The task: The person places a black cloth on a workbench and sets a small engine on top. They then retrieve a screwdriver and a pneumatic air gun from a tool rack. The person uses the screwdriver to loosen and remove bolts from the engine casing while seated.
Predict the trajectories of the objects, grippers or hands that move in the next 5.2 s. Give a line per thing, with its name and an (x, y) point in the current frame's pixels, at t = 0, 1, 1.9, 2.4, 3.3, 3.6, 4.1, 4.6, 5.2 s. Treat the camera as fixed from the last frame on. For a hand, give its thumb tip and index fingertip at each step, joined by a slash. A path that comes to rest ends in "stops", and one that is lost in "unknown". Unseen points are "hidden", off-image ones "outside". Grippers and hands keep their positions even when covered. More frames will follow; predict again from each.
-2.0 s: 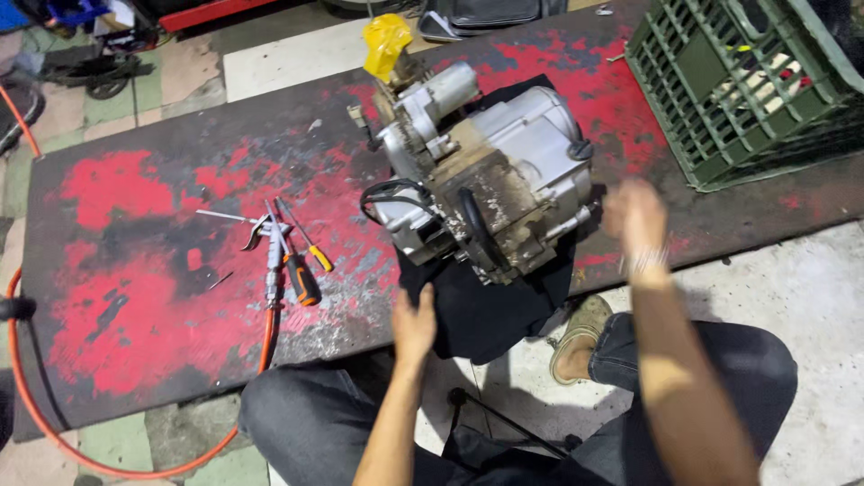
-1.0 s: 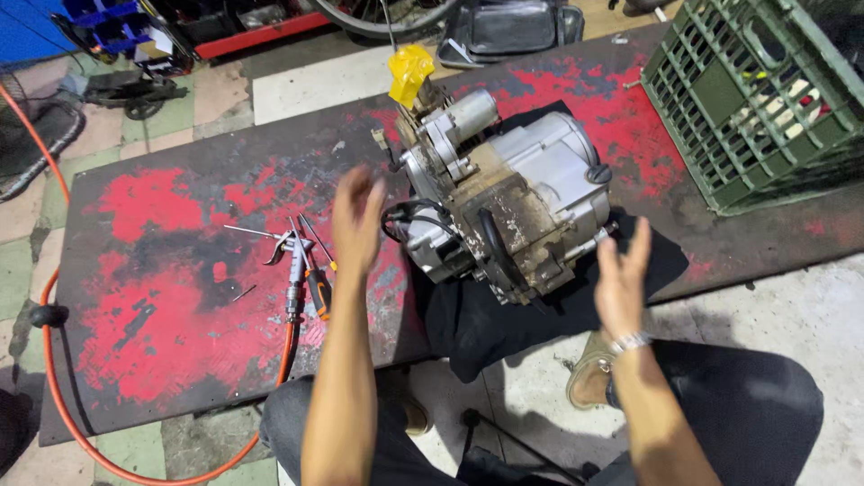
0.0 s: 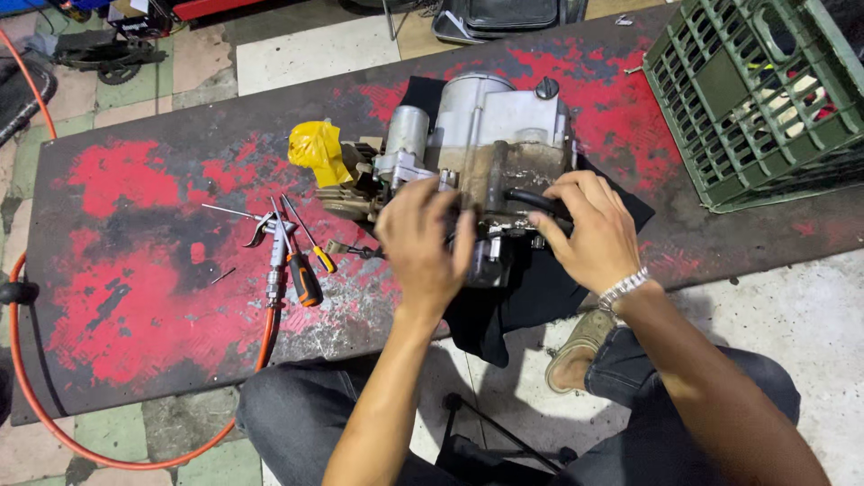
short black rubber hose: (539, 201) (541, 192) (559, 149) (552, 222) (582, 207) outside hidden hidden hidden
large orange and black screwdriver: (296, 258) (296, 258) (296, 258) (296, 258) (296, 258) (296, 258) (296, 258) (317, 242) (560, 298)
left hand: (469, 212)/(447, 190) (495, 216)/(480, 193) (504, 229)/(491, 206) (526, 237)/(514, 208) (560, 224)/(552, 203) (748, 110)/(739, 85) (625, 271)/(614, 268) (340, 260)/(324, 242) (536, 374)/(531, 337)
right hand: (533, 218)/(550, 198) (548, 203)/(552, 187) (560, 162)/(575, 151) (593, 247)/(591, 224) (598, 254)/(597, 237) (575, 255)/(575, 238) (590, 284)/(593, 290) (519, 355)/(509, 336) (547, 338)/(551, 304)

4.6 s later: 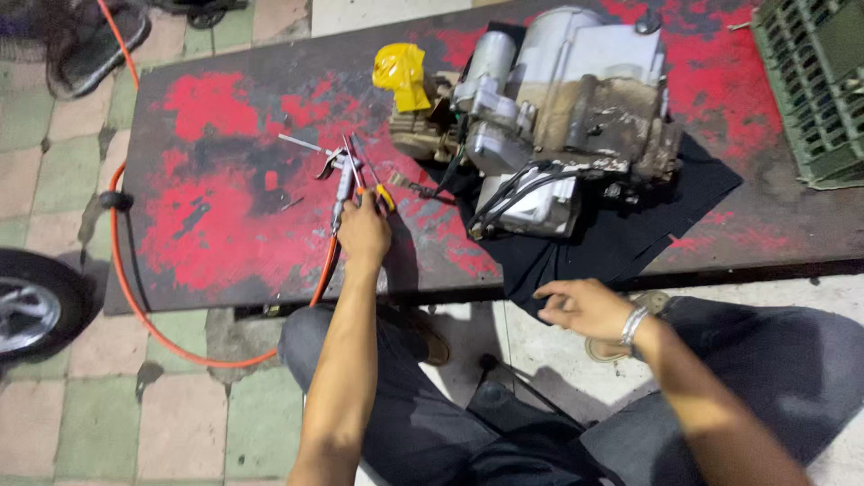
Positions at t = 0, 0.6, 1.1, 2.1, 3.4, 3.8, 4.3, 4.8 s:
large orange and black screwdriver: (360, 193) (594, 261) (645, 282) (635, 260) (638, 252) (630, 259) (605, 301) (630, 289)
left hand: (380, 211)/(366, 193) (547, 328)/(546, 291) (568, 183)/(567, 146) (557, 174)/(557, 144) (551, 180)/(552, 148) (522, 463)/(521, 456) (505, 407)/(492, 407) (551, 291)/(549, 288)
right hand: (545, 317)/(539, 299) (571, 301)/(582, 268) (626, 320)/(641, 283) (607, 297)/(625, 258) (617, 300)/(623, 259) (612, 312)/(620, 273) (590, 346)/(603, 308) (613, 329)/(626, 285)

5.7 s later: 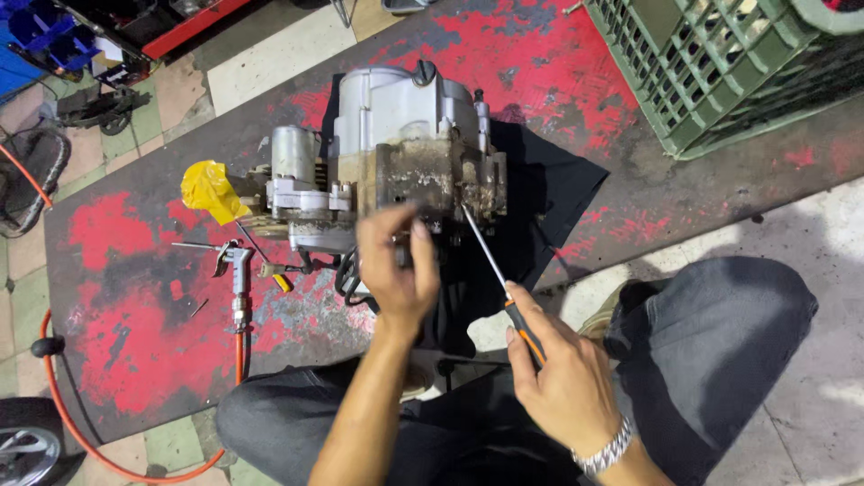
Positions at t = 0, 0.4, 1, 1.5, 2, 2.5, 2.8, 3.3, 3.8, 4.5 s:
large orange and black screwdriver: (509, 297) (502, 299) (505, 277) (495, 299) (493, 297) (485, 280) (478, 271) (476, 280) (496, 322) (505, 285)
left hand: (417, 223)/(411, 210) (502, 323)/(533, 326) (495, 306)/(513, 305) (496, 328)/(503, 308) (491, 329)/(495, 303) (487, 321)/(485, 298) (477, 285)/(488, 310) (476, 292)/(492, 315) (493, 343)/(512, 339) (495, 312)/(527, 322)
right hand: (509, 333)/(511, 281) (514, 347)/(507, 298) (514, 321)/(509, 279) (510, 336)/(505, 289) (506, 331)/(503, 280) (493, 325)/(493, 277) (491, 310)/(488, 268) (489, 319)/(487, 275) (506, 363)/(503, 314) (511, 338)/(511, 287)

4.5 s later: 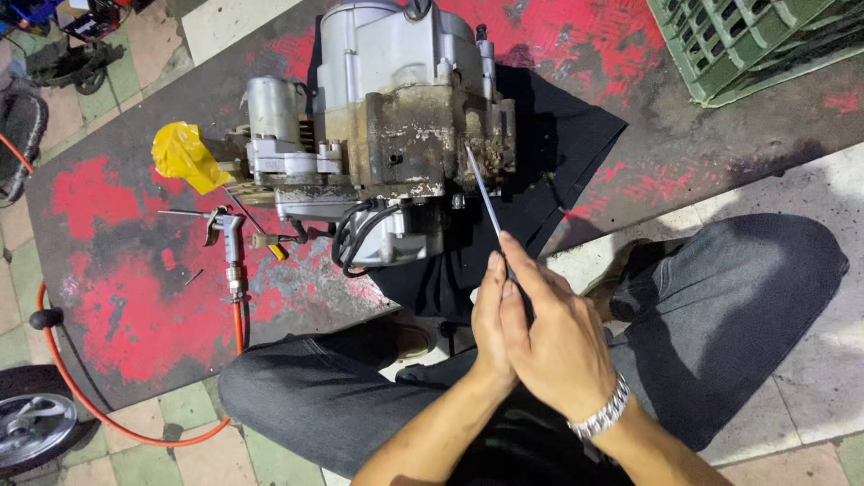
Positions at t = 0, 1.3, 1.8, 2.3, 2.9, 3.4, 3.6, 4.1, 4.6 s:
large orange and black screwdriver: (502, 246) (501, 288) (485, 284) (474, 277) (464, 289) (491, 293) (498, 296) (510, 297) (523, 275)
left hand: (492, 274)/(527, 283) (491, 303)/(515, 305) (472, 282)/(494, 292) (454, 279)/(480, 286) (447, 282)/(472, 301) (473, 299)/(509, 319) (491, 308)/(525, 321) (501, 290)/(538, 306) (503, 259)/(547, 277)
right hand: (509, 302)/(509, 248) (506, 333)/(508, 274) (477, 317)/(494, 250) (452, 323)/(483, 256) (440, 339)/(472, 264) (488, 347)/(493, 281) (507, 342)/(504, 294) (520, 334)/(519, 294) (543, 321)/(519, 272)

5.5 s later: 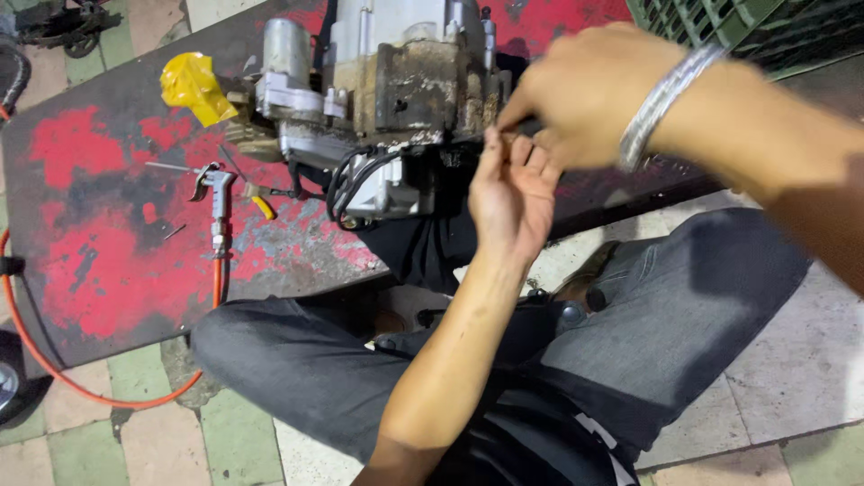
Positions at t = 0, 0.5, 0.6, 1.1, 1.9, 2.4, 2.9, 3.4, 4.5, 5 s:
large orange and black screwdriver: (513, 128) (545, 216) (560, 221) (551, 227) (584, 232) (574, 221) (569, 221) (555, 209) (587, 193) (579, 145)
left hand: (493, 131)/(519, 124) (527, 198)/(554, 214) (540, 207)/(568, 223) (535, 212)/(562, 227) (576, 215)/(586, 238) (566, 214)/(591, 225) (557, 202)/(580, 214) (548, 202)/(572, 216) (568, 177)/(594, 202) (563, 138)/(601, 156)
right hand: (551, 141)/(531, 123) (555, 237)/(543, 196) (570, 251)/(560, 206) (567, 256)/(554, 210) (592, 260)/(590, 224) (589, 249)/(581, 216) (580, 242)/(567, 206) (574, 237)/(560, 202) (612, 234)/(608, 195) (600, 159)/(602, 123)

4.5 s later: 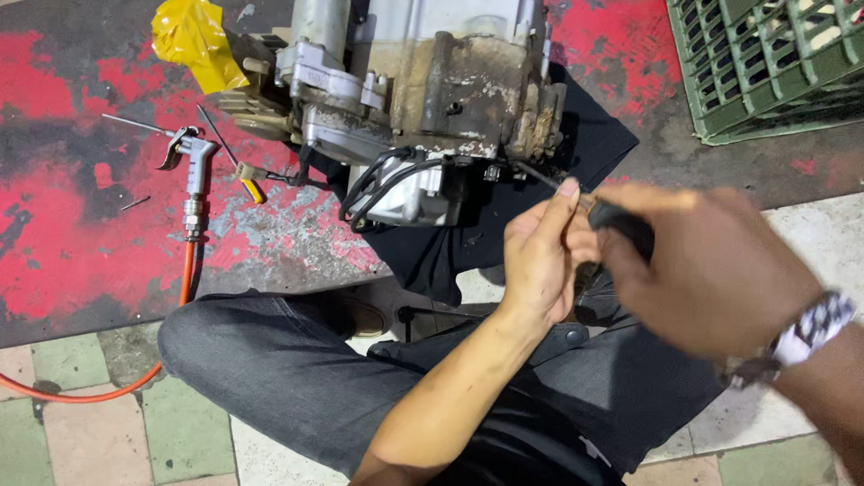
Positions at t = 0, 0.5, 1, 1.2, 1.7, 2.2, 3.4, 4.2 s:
large orange and black screwdriver: (583, 201) (578, 153) (574, 140) (552, 160) (559, 99) (568, 123) (591, 221) (584, 235)
left hand: (562, 183)/(584, 211) (559, 143)/(593, 166) (551, 136)/(575, 152) (542, 142)/(558, 145) (541, 94)/(560, 110) (554, 103)/(570, 121) (580, 195)/(591, 224) (574, 206)/(587, 233)
right hand: (614, 245)/(606, 205) (607, 169)/(606, 134) (598, 170)/(590, 129) (557, 195)/(585, 173) (572, 101)/(584, 95) (583, 152)/(587, 114) (610, 269)/(617, 224) (605, 274)/(610, 229)

